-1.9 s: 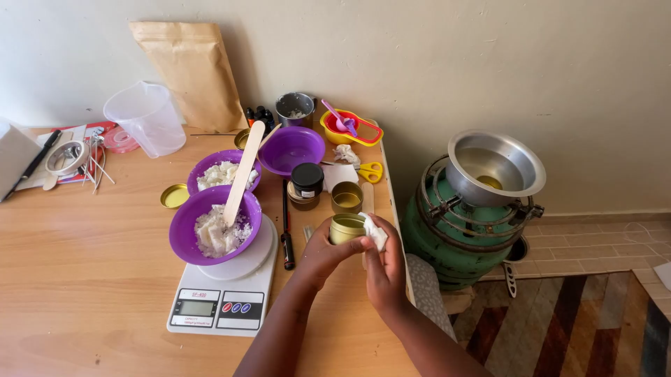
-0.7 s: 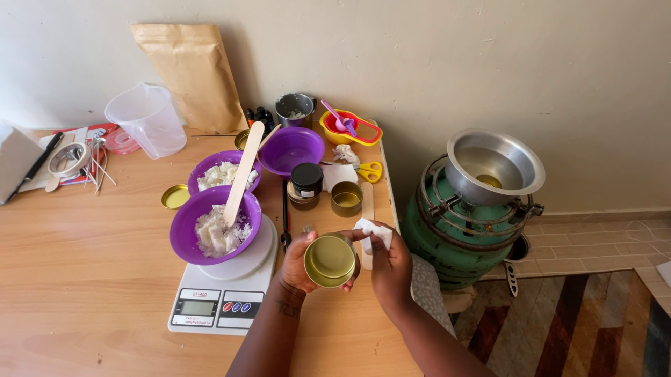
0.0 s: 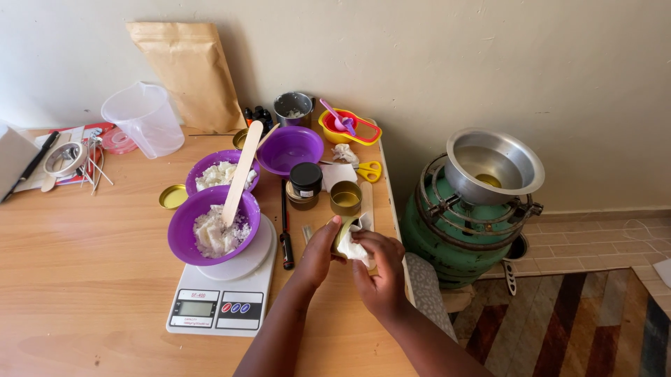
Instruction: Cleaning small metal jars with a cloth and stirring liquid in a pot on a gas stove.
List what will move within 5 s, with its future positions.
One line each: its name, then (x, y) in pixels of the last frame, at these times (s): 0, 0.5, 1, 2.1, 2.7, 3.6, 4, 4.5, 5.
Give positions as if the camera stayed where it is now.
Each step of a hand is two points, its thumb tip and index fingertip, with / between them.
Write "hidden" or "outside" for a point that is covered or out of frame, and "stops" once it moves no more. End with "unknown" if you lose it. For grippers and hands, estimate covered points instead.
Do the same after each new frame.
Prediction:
small gold metal tin: (345, 239) (344, 232) (346, 232) (343, 237) (360, 226) (351, 236) (354, 232) (345, 236) (357, 229)
white wiping cloth: (354, 246) (357, 252) (364, 251) (356, 254) (380, 241) (354, 259) (372, 242) (346, 269) (366, 251)
left hand: (338, 218)/(353, 236) (344, 222)/(334, 244) (350, 225)/(335, 242) (343, 222)/(330, 245) (367, 238)/(342, 203) (340, 219)/(347, 218) (346, 223)/(340, 206) (329, 214)/(323, 243) (346, 222)/(339, 206)
right hand: (358, 258)/(354, 242) (353, 259)/(347, 241) (365, 246)/(358, 246) (349, 256)/(338, 248) (369, 234)/(369, 219) (341, 264)/(340, 249) (356, 245)/(354, 222) (354, 270)/(340, 272) (351, 252)/(351, 232)

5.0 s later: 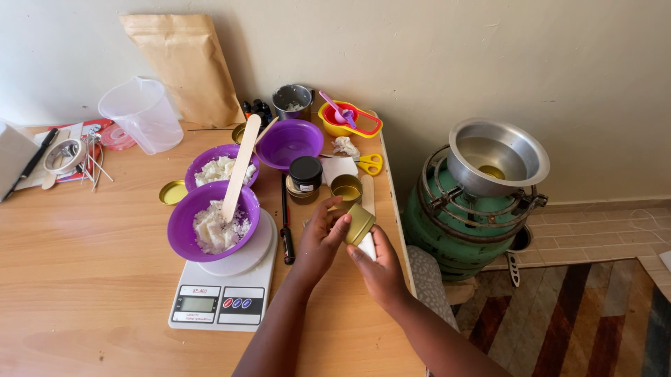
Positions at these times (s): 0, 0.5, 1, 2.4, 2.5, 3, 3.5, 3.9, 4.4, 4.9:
small gold metal tin: (358, 223) (351, 227) (345, 229) (339, 222) (339, 223) (335, 227) (335, 224) (335, 225) (338, 231) (342, 231)
white wiping cloth: (367, 245) (366, 248) (352, 263) (350, 252) (350, 252) (347, 256) (347, 253) (343, 253) (344, 255) (353, 243)
left hand: (346, 217)/(340, 200) (344, 226)/(345, 195) (333, 208)/(342, 227) (328, 208)/(339, 200) (327, 208)/(339, 201) (319, 204)/(335, 201) (321, 208)/(337, 205) (319, 208)/(338, 208) (332, 219)/(342, 213) (331, 219)/(344, 213)
right hand: (351, 247)/(352, 227) (348, 252)/(350, 236) (352, 247)/(345, 254) (339, 245)/(337, 247) (340, 245)/(337, 248) (331, 249)/(342, 254) (345, 249)/(336, 251) (350, 252)/(333, 238) (329, 254)/(324, 250) (353, 235)/(352, 226)

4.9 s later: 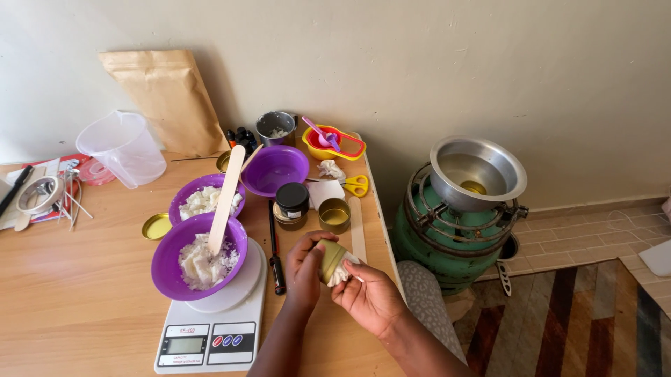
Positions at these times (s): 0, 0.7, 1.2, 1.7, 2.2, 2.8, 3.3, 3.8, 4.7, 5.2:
small gold metal tin: (332, 260) (319, 257) (322, 258) (327, 260) (323, 260) (321, 260) (330, 262) stops
white wiping cloth: (345, 270) (323, 281) (322, 293) (332, 255) (327, 268) (320, 284) hidden hidden (318, 287) (321, 283)
left hand: (321, 249)/(334, 241) (305, 240)/(326, 236) (309, 241)/(328, 239) (314, 243)/(333, 243) (310, 245)/(325, 241) (307, 243)/(326, 242) (319, 247)/(339, 247) stops
right hand: (344, 262)/(343, 253) (332, 289)/(318, 268) (333, 304)/(313, 277) (331, 297)/(323, 262) (333, 294)/(322, 286) (333, 298)/(314, 274) (328, 294)/(324, 262) (325, 291)/(329, 288) (322, 306)/(316, 269) (326, 296)/(325, 267)

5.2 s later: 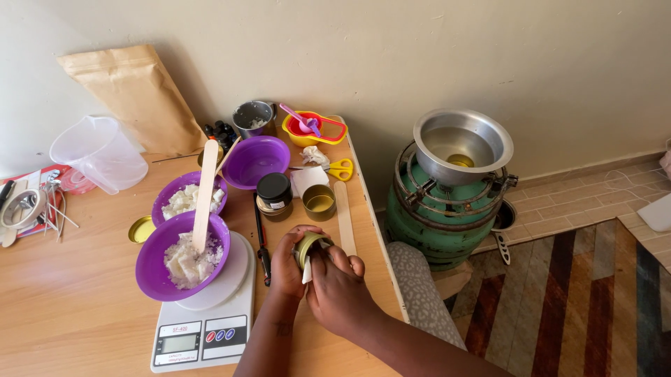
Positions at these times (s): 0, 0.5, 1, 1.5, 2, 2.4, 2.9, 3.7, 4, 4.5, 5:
right hand: (313, 283)/(310, 255) (313, 291)/(316, 284) (306, 295)/(298, 262) (318, 285)/(310, 254) (321, 286)/(311, 279) (317, 288)/(310, 281) (310, 296)/(303, 268) (321, 285)/(317, 277) (317, 284)/(312, 279) (318, 291)/(309, 265) (325, 285)/(322, 272)

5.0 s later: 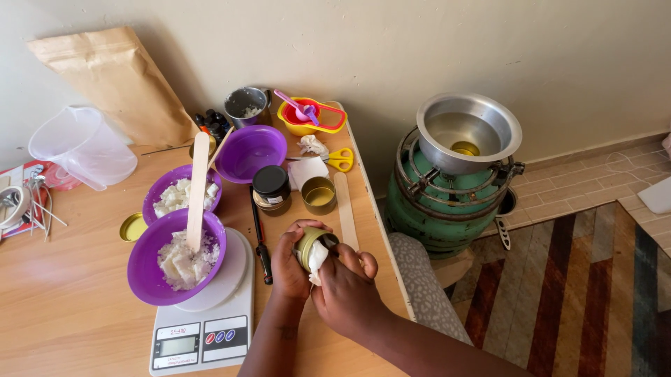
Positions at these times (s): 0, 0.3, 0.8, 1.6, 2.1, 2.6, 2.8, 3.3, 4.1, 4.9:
small gold metal tin: (316, 248) (314, 248) (301, 247) (304, 250) (315, 245) (309, 247) (306, 249) (317, 247) (327, 226) hidden
white wiping cloth: (317, 260) (314, 269) (363, 231) (360, 243) (321, 276) (308, 285) (311, 286) (358, 239) (346, 246) (344, 254)
left hand: (301, 232)/(319, 229) (302, 234)/(319, 229) (282, 228)/(303, 221) (286, 229)/(308, 224) (302, 235)/(320, 229) (294, 231)/(312, 227) (294, 233)/(311, 230) (298, 222)/(312, 228) (312, 226)/(319, 225) (334, 259)/(339, 266)
right hand: (325, 283)/(322, 270) (321, 288)/(314, 274) (357, 247)/(364, 227) (356, 254)/(351, 234) (325, 281)/(311, 266) (312, 289)/(305, 277) (321, 285)/(304, 269) (334, 242)/(335, 224) (336, 255)/(338, 220) (344, 251)/(334, 228)

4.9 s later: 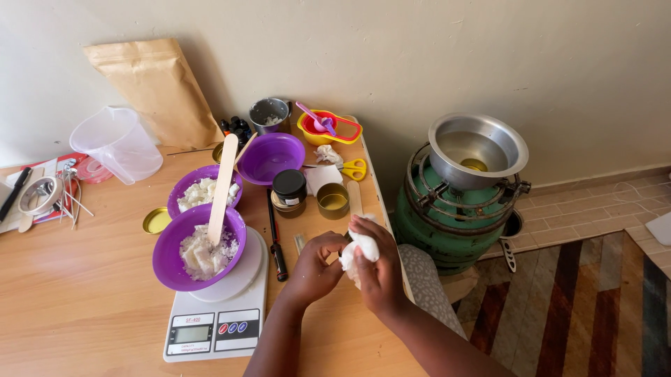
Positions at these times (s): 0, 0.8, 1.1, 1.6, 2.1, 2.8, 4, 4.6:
small gold metal tin: hidden (368, 246) (364, 239) (360, 246) (357, 232) (348, 240) (347, 232) (337, 244)
white wiping cloth: (360, 250) (385, 256) (381, 239) (377, 237) (374, 236) (368, 236) (367, 254) (364, 243)
left hand: (349, 257)/(353, 264) (362, 258)/(354, 259) (365, 262)/(358, 243) (358, 257)/(357, 256) (355, 247)/(353, 244) (352, 245)/(353, 247) (361, 255)/(328, 206) (347, 268)/(337, 221)
right hand: (360, 247)/(351, 226) (378, 221)/(365, 228) (388, 224)/(365, 227) (378, 224)/(368, 226) (377, 233)/(366, 223) (373, 236)/(360, 241) (367, 224)/(352, 228) (357, 252)/(352, 239)

